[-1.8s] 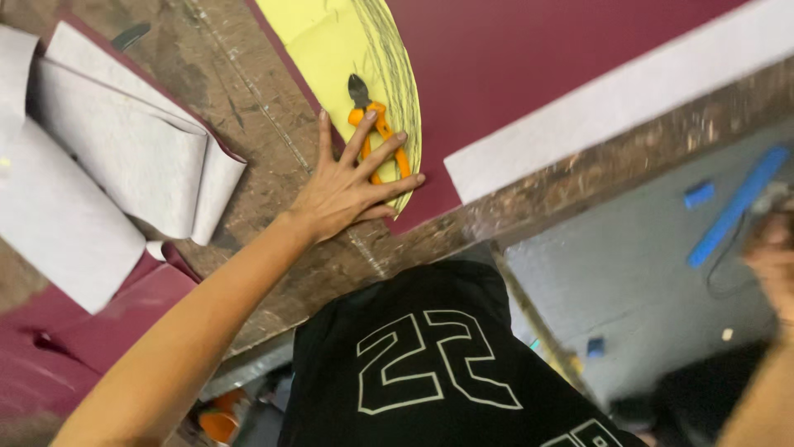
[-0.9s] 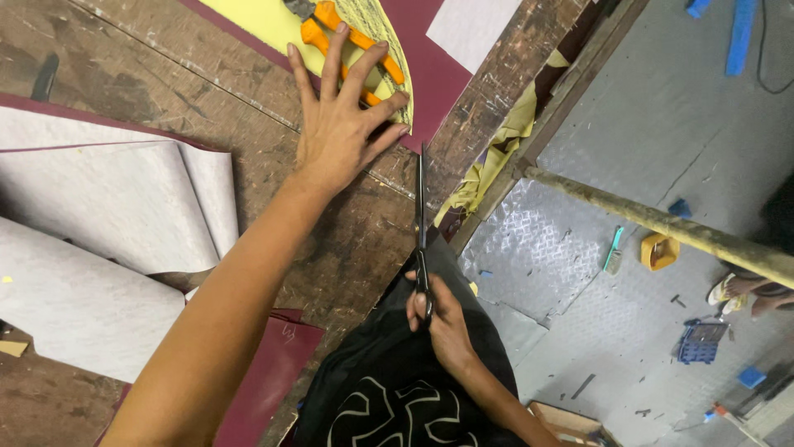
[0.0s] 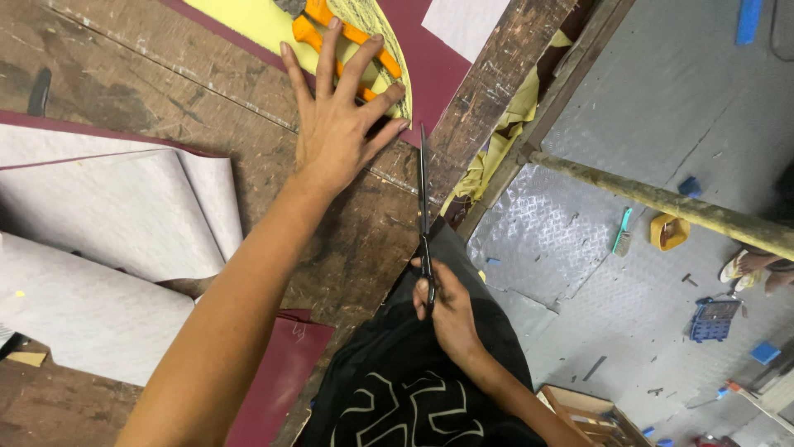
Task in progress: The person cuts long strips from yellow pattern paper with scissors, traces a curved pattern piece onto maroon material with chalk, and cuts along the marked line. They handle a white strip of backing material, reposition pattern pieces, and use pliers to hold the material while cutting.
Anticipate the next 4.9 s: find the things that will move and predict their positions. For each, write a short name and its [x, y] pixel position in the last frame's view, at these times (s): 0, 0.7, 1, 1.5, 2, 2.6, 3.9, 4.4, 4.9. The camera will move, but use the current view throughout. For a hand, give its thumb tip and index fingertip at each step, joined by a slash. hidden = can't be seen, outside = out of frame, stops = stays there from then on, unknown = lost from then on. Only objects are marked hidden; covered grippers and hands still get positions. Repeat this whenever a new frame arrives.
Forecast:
black tailor scissors: [424, 221] [429, 203] [430, 194] [435, 181] [441, 164] [447, 132] [441, 68] [439, 46] [427, 22]
left hand: [398, 127]/[396, 100] [400, 128]/[396, 101] [401, 129]/[396, 99] [403, 127]/[398, 96] [404, 128]/[400, 95] [405, 129]/[398, 99] outside outside outside
right hand: [419, 279]/[413, 263] [427, 266]/[421, 249] [428, 257]/[422, 241] [436, 242]/[429, 228] [445, 228]/[438, 213] [464, 197]/[452, 185] [476, 131]/[460, 126] [485, 105]/[467, 99] [476, 76]/[459, 77]

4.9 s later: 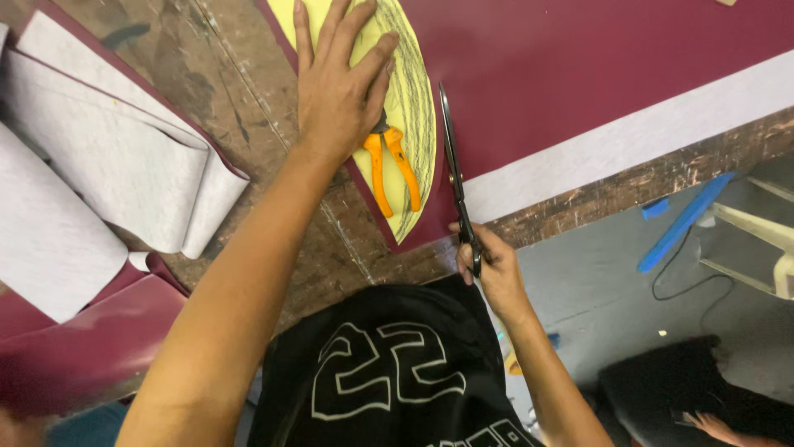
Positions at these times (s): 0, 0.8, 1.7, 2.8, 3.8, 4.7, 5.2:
black tailor scissors: [457, 181] [465, 133] [465, 88] [435, 2] outside outside outside
left hand: [383, 67]/[392, 41] [390, 69]/[396, 42] [383, 35]/outside outside outside outside outside
right hand: [460, 245]/[452, 228] [483, 205]/[473, 191] [500, 165]/[486, 150] [487, 86]/[476, 82] outside outside outside

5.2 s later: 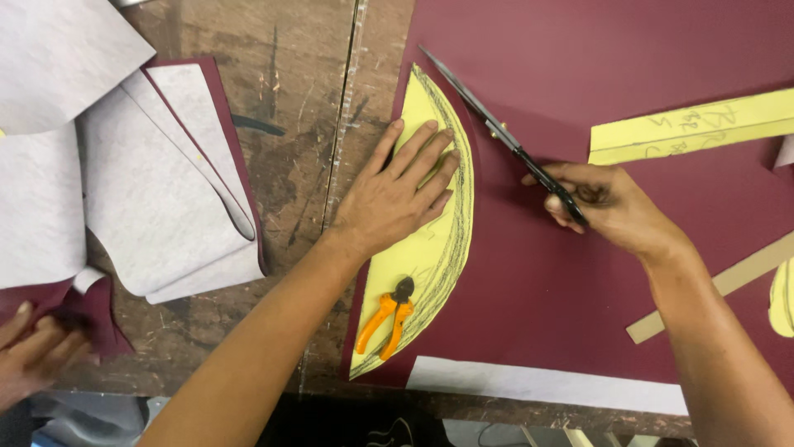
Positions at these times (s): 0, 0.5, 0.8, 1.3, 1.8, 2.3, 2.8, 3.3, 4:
black tailor scissors: [502, 134] [506, 119] [557, 251] [478, 422] outside [709, 378] [736, 336] [737, 353] [737, 353]
orange-handled pliers: [391, 315] [391, 315] [391, 315] [401, 318] [385, 320] [588, 334] stops
yellow half-moon paper pattern: [424, 232] [424, 232] [424, 232] [424, 232] [424, 232] [424, 232] [405, 249] [408, 114] [782, 435]
curved maroon cut piece: hidden hidden hidden hidden hidden hidden hidden [505, 226] outside
left hand: [450, 196]/[453, 153] [446, 193]/[449, 148] [446, 178]/[450, 147] [410, 329]/[409, 278] [387, 325]/[405, 268] [565, 330]/[609, 312] [426, 238]/[474, 222] [399, 224]/[408, 205] outside
right hand: [545, 200]/[528, 182] [552, 188]/[537, 172] [548, 316]/[543, 295] outside/[439, 430] outside/[443, 443] [664, 383]/[663, 375] [671, 351]/[688, 353] [657, 419]/[665, 411] [659, 435]/[652, 379]

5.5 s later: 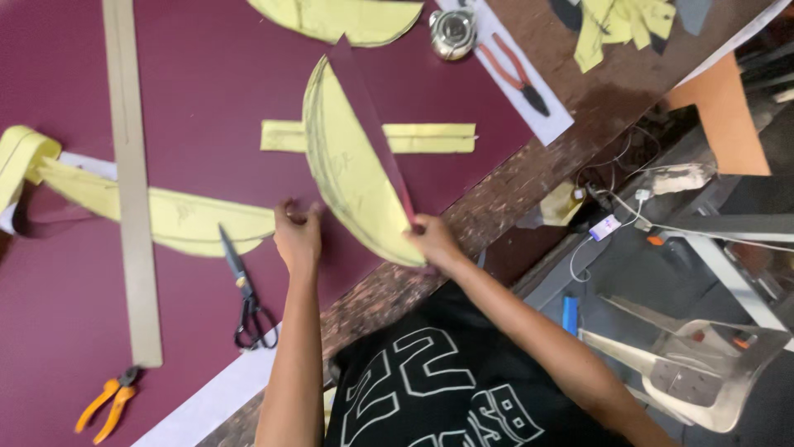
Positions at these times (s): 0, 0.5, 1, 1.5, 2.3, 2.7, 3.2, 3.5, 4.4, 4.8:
yellow half-moon paper pattern: [354, 174] [351, 178] [294, 217] stops
curved maroon cut piece: [372, 130] [354, 170] stops
white peel-off marking pencil: [447, 137] [447, 137] [501, 111] [520, 98] [490, 83] [494, 72] [519, 80] [521, 86] [532, 67] [531, 79]
left hand: [318, 208]/[290, 201] [341, 203]/[319, 204] [269, 235]/[238, 231] [517, 116]/[511, 99] [492, 99]/[493, 96] [488, 93]/[489, 85] [511, 108]/[509, 104] [511, 114]/[509, 110] [517, 101]/[519, 101] [523, 106]/[521, 103]
right hand: [400, 230]/[398, 224] [476, 148]/[476, 124] [524, 119]/[524, 114] [517, 111]/[512, 91] [491, 97]/[490, 89] [499, 84]/[499, 81] [521, 86]/[507, 82] [520, 99]/[506, 97] [531, 80]/[529, 72] [529, 93]/[515, 93]

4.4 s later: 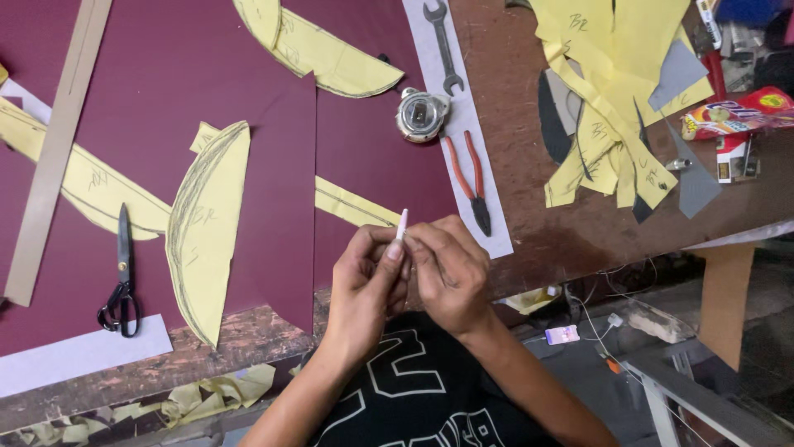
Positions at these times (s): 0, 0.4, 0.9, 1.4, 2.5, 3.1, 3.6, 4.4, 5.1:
white peel-off marking pencil: [399, 231] [400, 240] [410, 246] [411, 245] [404, 275] [413, 250] [427, 255] [430, 271] [416, 286]
thin white paper wrapper strip: hidden hidden hidden hidden hidden hidden [411, 251] [391, 251] [363, 259]
left hand: [397, 244]/[405, 242] [398, 254]/[405, 246] [400, 262]/[404, 251] [400, 264]/[404, 252] [403, 251]/[416, 244] [398, 260]/[402, 250] [410, 261]/[412, 253] [364, 262]/[362, 259] [314, 275]/[313, 270]
right hand: [411, 235]/[410, 227] [413, 242]/[402, 233] [423, 249]/[412, 245] [420, 242]/[413, 240] [468, 298]/[466, 260] [428, 268]/[423, 244] [439, 263]/[422, 253] [416, 262]/[412, 245] [403, 260]/[403, 252]

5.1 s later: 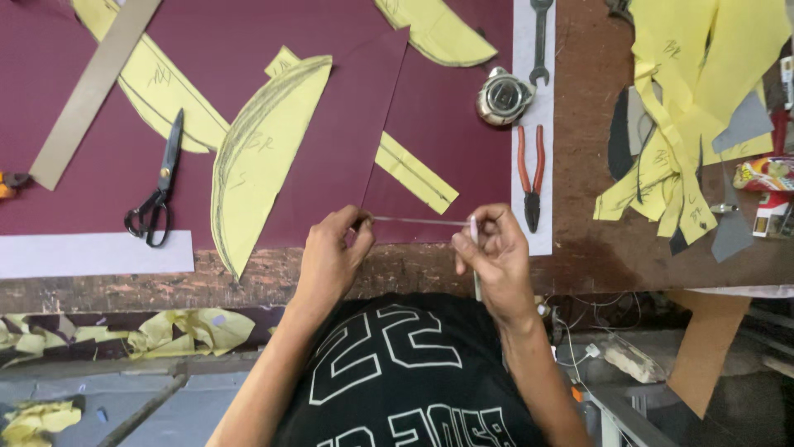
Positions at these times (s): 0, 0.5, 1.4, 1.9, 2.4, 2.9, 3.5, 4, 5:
white peel-off marking pencil: [475, 257] [469, 252] [459, 254] [457, 250] [451, 262] [447, 259] [434, 265] [419, 281] [349, 234]
thin white paper wrapper strip: [419, 221] [401, 220] [377, 224] [366, 225] [348, 231] [335, 233] [324, 251] [167, 297] hidden
left hand: [368, 224]/[366, 220] [337, 222]/[336, 216] [296, 236]/[299, 233] [273, 239]/[276, 239] [251, 244]/[257, 243] [224, 249]/[230, 247] [194, 279]/[202, 277] [149, 311]/[159, 310] [333, 251]/[355, 190]
right hand: [466, 230]/[465, 223] [474, 225]/[461, 221] [457, 219]/[458, 216] [468, 219]/[456, 218] [447, 226]/[442, 222] [442, 228]/[439, 222] [433, 233]/[422, 234] [421, 246]/[409, 247] [353, 242]/[348, 226]

